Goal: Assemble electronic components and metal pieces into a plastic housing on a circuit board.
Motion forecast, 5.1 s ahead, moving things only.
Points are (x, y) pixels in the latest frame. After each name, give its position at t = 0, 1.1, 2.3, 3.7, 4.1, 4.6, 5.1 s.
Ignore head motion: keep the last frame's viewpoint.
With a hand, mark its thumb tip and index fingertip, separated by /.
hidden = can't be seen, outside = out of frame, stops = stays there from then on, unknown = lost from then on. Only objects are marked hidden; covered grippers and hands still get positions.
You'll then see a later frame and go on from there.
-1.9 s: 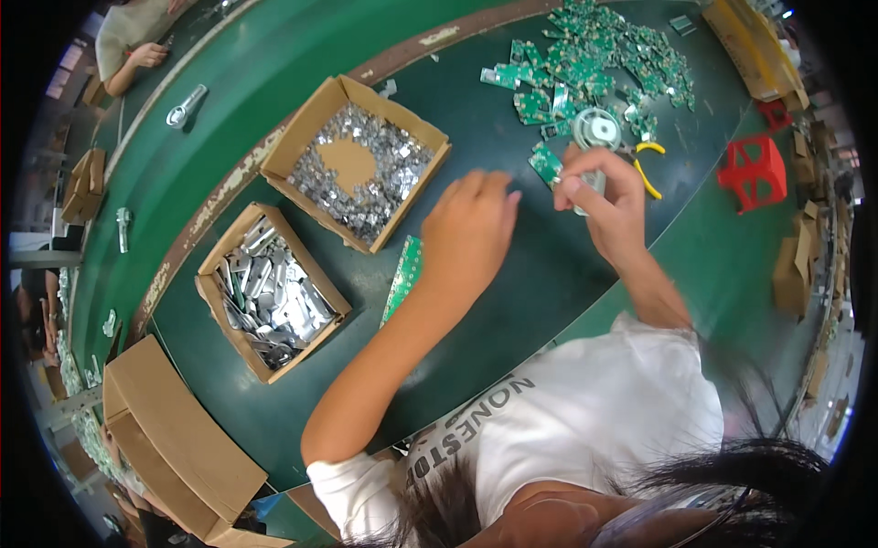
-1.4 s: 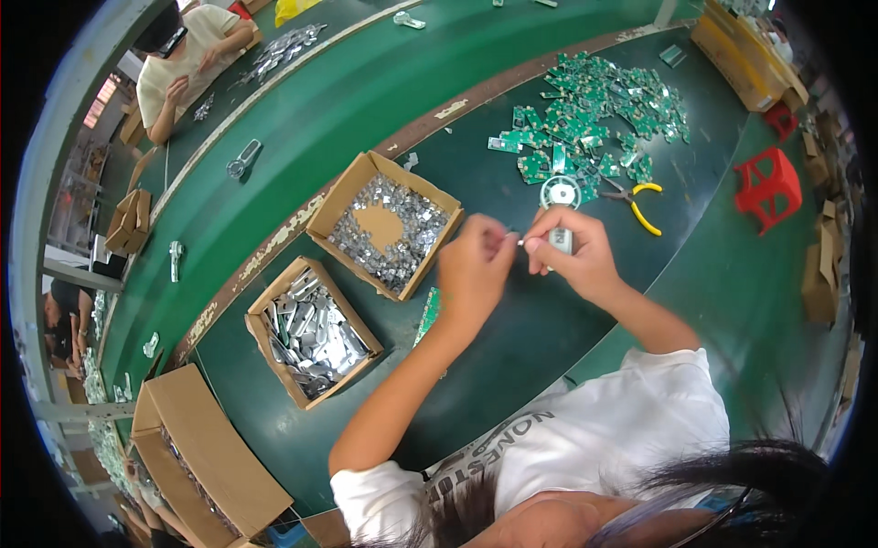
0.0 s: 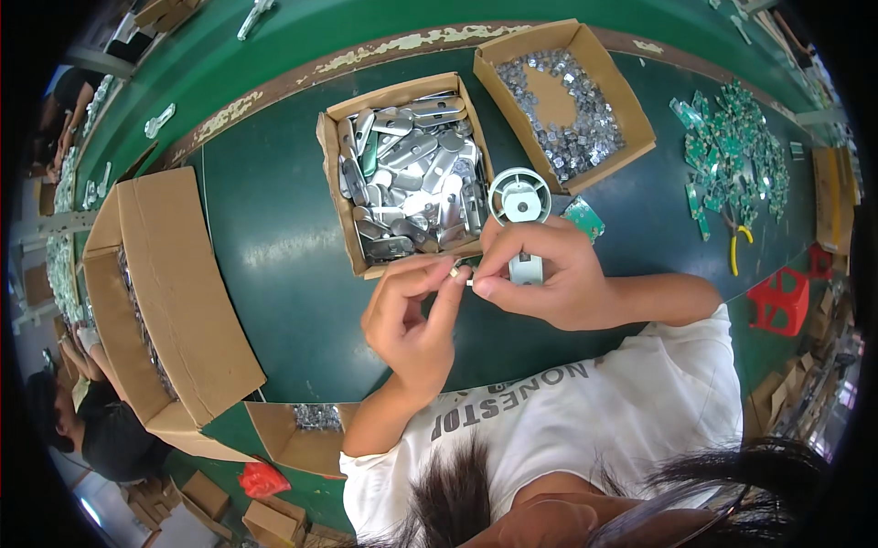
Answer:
white plastic mini fan housing: (523, 222) (515, 235) (494, 252) (481, 258) (474, 271) (476, 259) (460, 269)
small green circuit board: (458, 266) (466, 275) (449, 318) (479, 294) (473, 305) (480, 296) (478, 306)
left hand: (457, 276)/(441, 265) (473, 279)/(459, 285) (481, 298)/(454, 288) (478, 276)/(479, 271) (477, 276)/(457, 245) (487, 273)/(459, 220) (488, 283)/(451, 246)
right hand: (481, 289)/(492, 279) (484, 289)/(497, 280) (491, 307)/(489, 296) (510, 262)/(492, 259) (511, 264)/(496, 257) (509, 274)/(503, 252) (496, 284)/(494, 252)

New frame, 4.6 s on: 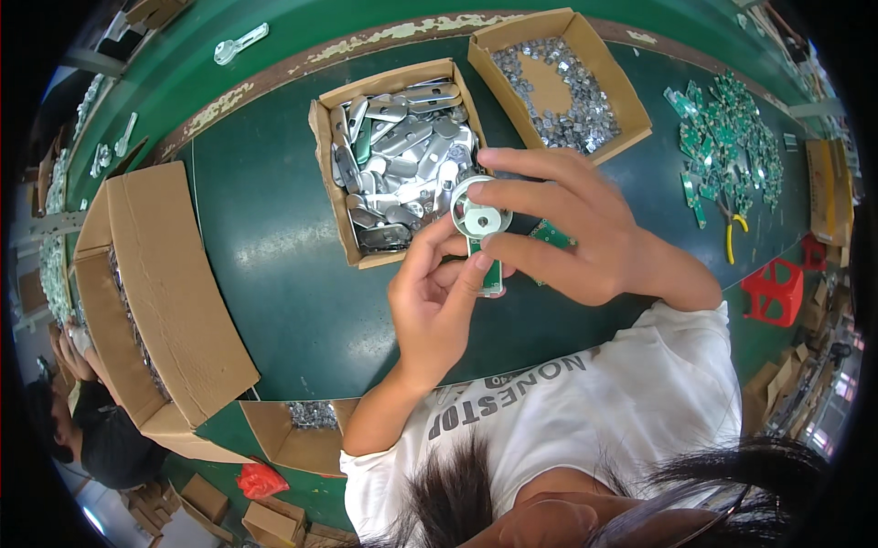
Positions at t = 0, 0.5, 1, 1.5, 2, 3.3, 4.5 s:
white plastic mini fan housing: (484, 230) (473, 239) outside outside stops
white plastic mini fan housing: (240, 44) (240, 44) (240, 44) (240, 44) (218, 149) (279, 196) (279, 196)
small green circuit board: (490, 271) (488, 282) outside outside stops
left hand: (485, 260)/(456, 206) (487, 270)/(448, 233) (503, 288)/(465, 214) (497, 280)/(517, 264) (485, 291)/(498, 272) unknown
right hand: (510, 260)/(503, 236) (496, 270)/(494, 236) outside outside (234, 154)/(229, 123) unknown

